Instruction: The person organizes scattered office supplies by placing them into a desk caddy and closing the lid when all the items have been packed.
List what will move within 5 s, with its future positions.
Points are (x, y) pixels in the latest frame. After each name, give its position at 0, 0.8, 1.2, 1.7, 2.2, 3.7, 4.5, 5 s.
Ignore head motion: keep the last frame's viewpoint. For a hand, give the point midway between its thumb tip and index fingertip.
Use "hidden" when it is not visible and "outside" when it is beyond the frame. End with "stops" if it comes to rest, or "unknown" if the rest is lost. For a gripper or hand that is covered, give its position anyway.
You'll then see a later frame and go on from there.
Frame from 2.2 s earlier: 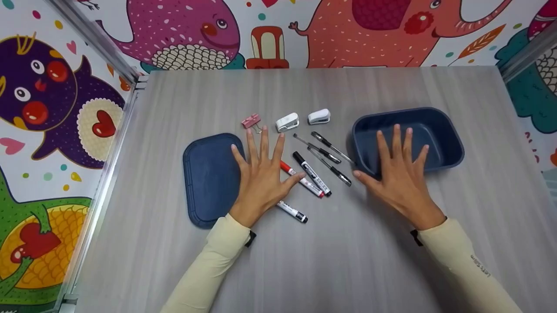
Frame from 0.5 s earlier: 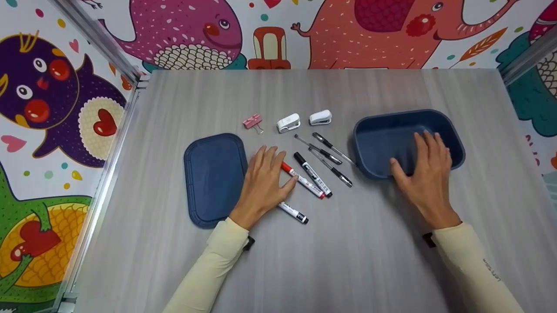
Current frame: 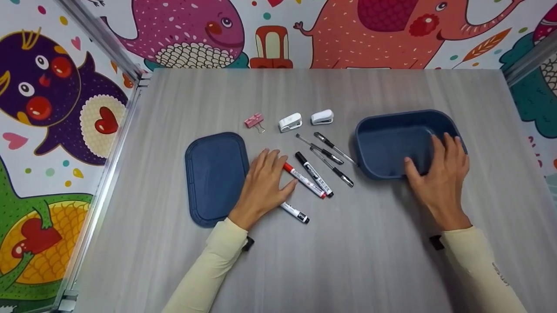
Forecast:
white marker with black cap: (288, 208) (288, 208) (288, 208) (288, 208) (288, 208) (285, 204) (291, 191) (308, 186)
left hand: (290, 173) (290, 183) (289, 192) (284, 200) (280, 207) (276, 207) (284, 195) (299, 190)
right hand: (420, 151) (441, 153) (447, 156) (448, 158) (453, 159) stops

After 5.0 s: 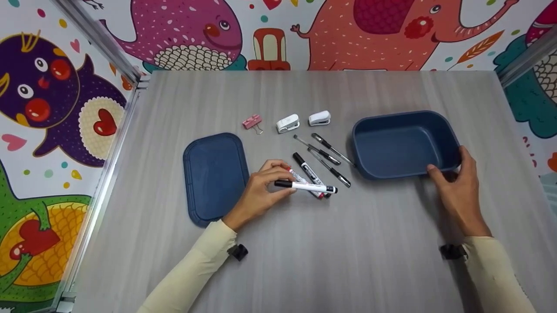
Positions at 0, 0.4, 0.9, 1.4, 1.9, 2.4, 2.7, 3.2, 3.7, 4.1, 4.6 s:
white marker with black cap: (305, 186) (321, 181) (335, 172) (351, 165) (359, 162) (363, 159) (365, 161) (374, 157) (384, 155) (389, 157) (391, 165)
left hand: (296, 190) (311, 185) (327, 176) (342, 169) (349, 166) (353, 163) (357, 164) (366, 161) (376, 158) (383, 160) (386, 166)

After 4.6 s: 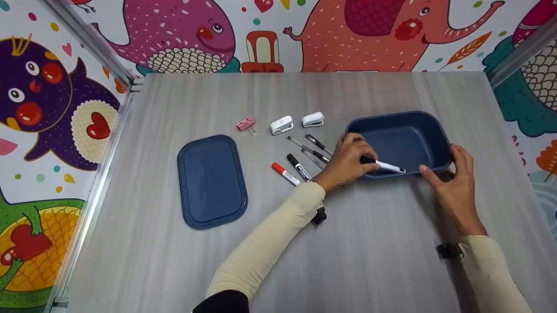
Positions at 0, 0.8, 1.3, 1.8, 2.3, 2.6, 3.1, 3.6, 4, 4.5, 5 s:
white marker with black cap: (383, 165) (379, 133) stops
left hand: (378, 166) (374, 158) (366, 161) (356, 165) (341, 170) (334, 171) (329, 172) (327, 173) (327, 174) (325, 173) (323, 175)
right hand: (435, 160) (435, 160) (436, 160) (436, 160) (436, 159) (434, 163) (440, 162) (444, 162) (446, 159) stops

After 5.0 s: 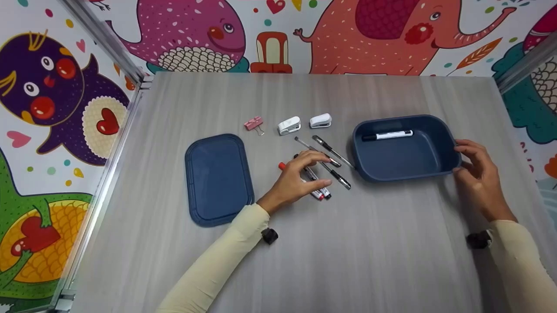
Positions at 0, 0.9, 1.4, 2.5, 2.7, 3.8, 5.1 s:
left hand: (330, 176) (325, 176) (327, 176) (303, 177) (298, 177) (288, 178) (288, 176)
right hand: (456, 162) (458, 163) (450, 169) stops

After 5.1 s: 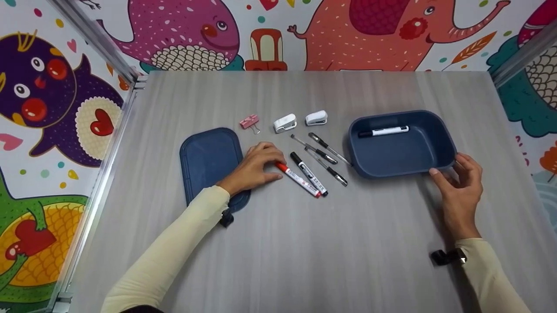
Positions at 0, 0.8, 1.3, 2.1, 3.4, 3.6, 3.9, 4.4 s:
white marker with red cap: (298, 179) (296, 180) (294, 181) (292, 179) (299, 172) (301, 167) (307, 164) (319, 158)
left hand: (284, 174) (282, 177) (279, 179) (277, 177) (283, 172) (285, 168) (289, 166) (298, 161)

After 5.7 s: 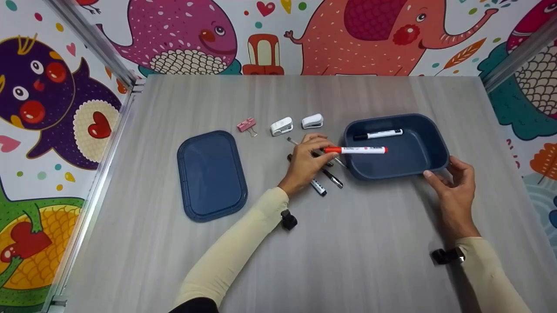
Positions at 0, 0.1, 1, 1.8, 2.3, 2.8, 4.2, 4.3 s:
white marker with red cap: (356, 150) (359, 150) (376, 144) (381, 146) (381, 166) stops
left hand: (337, 154) (339, 153) (360, 149) (367, 149) (368, 149) (352, 146) (316, 177) (315, 178)

